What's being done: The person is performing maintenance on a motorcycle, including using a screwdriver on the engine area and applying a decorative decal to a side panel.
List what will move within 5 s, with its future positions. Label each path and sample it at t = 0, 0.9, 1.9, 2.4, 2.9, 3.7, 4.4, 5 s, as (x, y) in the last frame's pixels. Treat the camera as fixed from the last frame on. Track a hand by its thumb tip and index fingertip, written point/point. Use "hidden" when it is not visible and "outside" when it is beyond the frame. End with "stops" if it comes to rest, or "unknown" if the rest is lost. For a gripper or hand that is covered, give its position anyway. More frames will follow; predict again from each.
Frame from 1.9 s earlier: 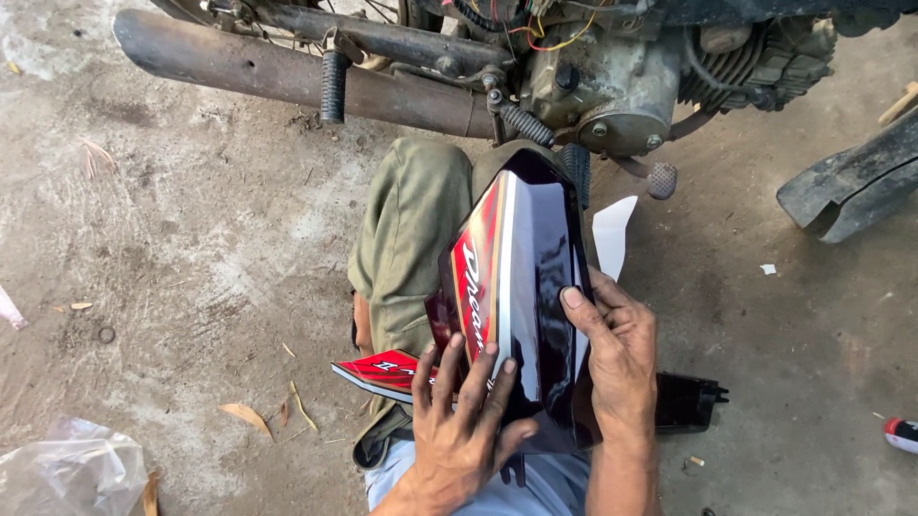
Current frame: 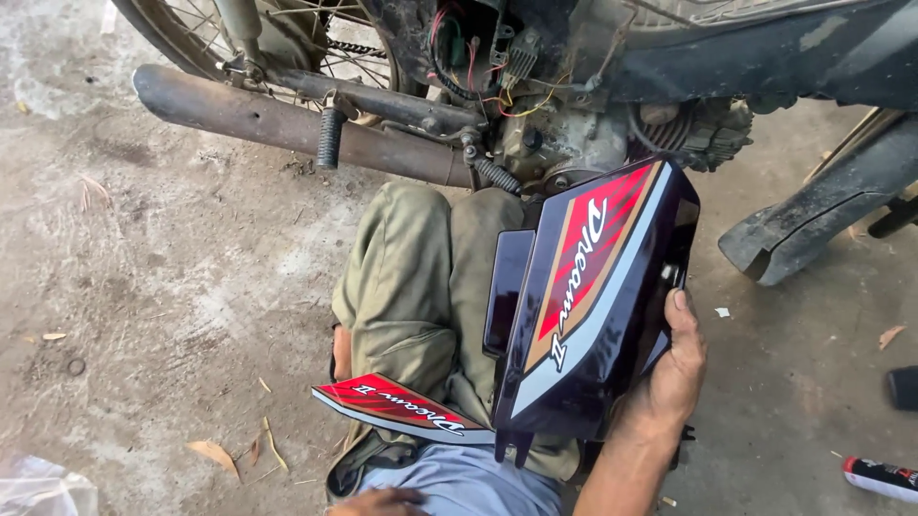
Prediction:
dark purple side panel with Dream II decal: (591, 304) (649, 295) (620, 263) (578, 196) (586, 267) (561, 269) (563, 296) (551, 299)
left hand: outside/(424, 511) (503, 382)/(501, 348) (504, 388)/(500, 339) unknown
right hand: (678, 299)/(657, 277) (712, 365)/(708, 305) unknown

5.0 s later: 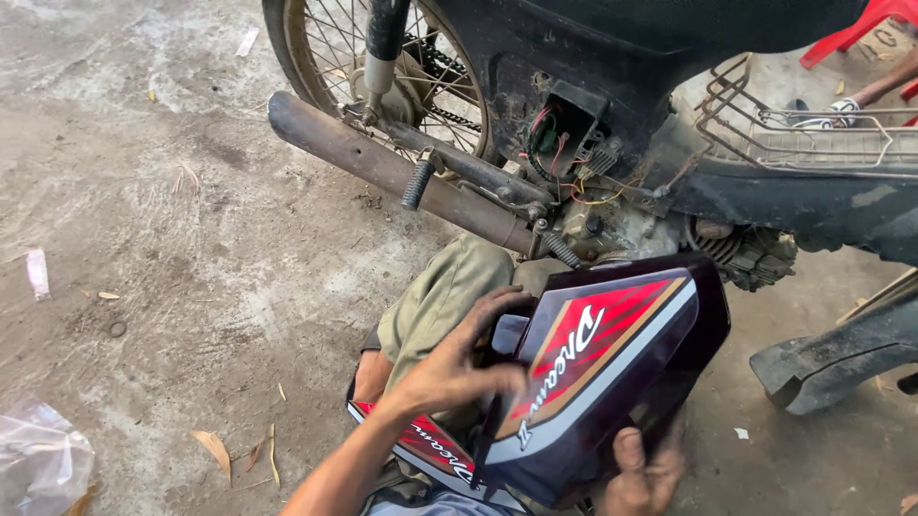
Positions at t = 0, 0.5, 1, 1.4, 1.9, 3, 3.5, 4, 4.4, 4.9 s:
dark purple side panel with Dream II decal: (602, 370) (594, 377) (575, 370) (578, 381) (573, 394) (549, 425) (546, 435) (514, 429) (513, 408) (525, 398)
left hand: (521, 381)/(527, 300) (540, 382)/(526, 299) (502, 309)/(514, 295) (529, 404)/(543, 291) (544, 352)/(544, 310) (537, 403)/(549, 330) (537, 382)/(537, 337) (527, 360)/(516, 341) (533, 355)/(506, 296) (527, 441)/(499, 360)
right hand: (622, 439)/(651, 382) (608, 443)/(641, 395) (589, 437)/(611, 396) (620, 445)/(639, 393) (608, 459)/(629, 408) (581, 491)/(607, 425) unknown

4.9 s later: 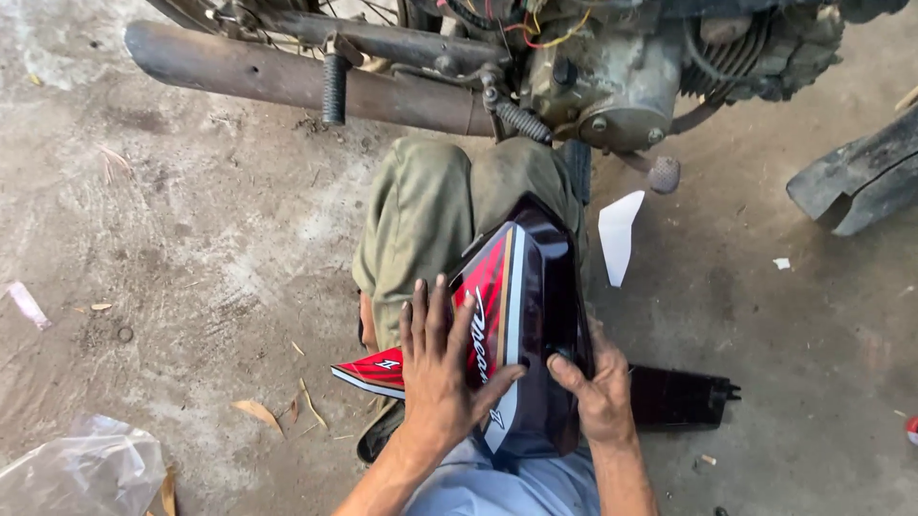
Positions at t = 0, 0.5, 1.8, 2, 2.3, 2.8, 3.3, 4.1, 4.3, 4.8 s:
dark purple side panel with Dream II decal: (514, 327) (512, 307) (563, 283) (599, 266) (590, 275) (581, 278) (605, 288) (667, 289) (651, 294) (660, 331)
left hand: (525, 370)/(470, 294) (519, 413)/(492, 352) (491, 328)/(430, 250) (545, 315)/(470, 223) (534, 382)/(460, 241) (528, 428)/(457, 266) (517, 456)/(475, 271) (537, 383)/(521, 307) (509, 382)/(490, 289) (576, 428)/(502, 268)
right hand: (552, 366)/(556, 309) (557, 339)/(559, 286) (632, 315)/(627, 309) (666, 310)/(662, 309) (673, 307)/(686, 330) (666, 301)/(684, 336) (697, 299)/(692, 325) (737, 337)/(721, 299) (726, 353)/(721, 348) (705, 380)/(720, 306)

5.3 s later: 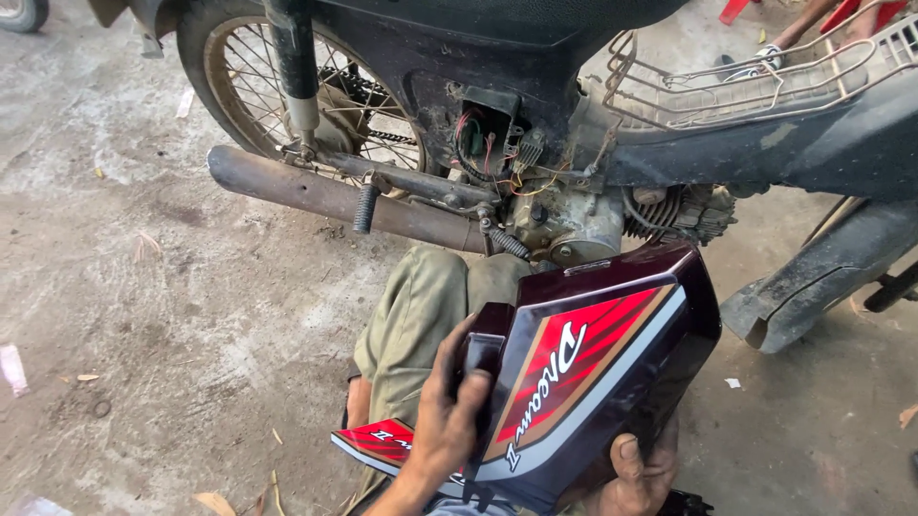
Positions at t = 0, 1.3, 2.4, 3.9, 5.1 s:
dark purple side panel with Dream II decal: (585, 376) (559, 372) (512, 328) (474, 350) (470, 356)
loose red Dream II decal sticker: (393, 447) (393, 447) (386, 468) (323, 472) (288, 467)
left hand: (482, 378)/(476, 319) (498, 365)/(476, 293) (441, 481)/(452, 461) (315, 442)/(305, 436) (388, 376)/(361, 309)
right hand: (621, 443)/(652, 380) (584, 443)/(611, 381) (569, 309)/(550, 291) (586, 427)/(574, 411) unknown

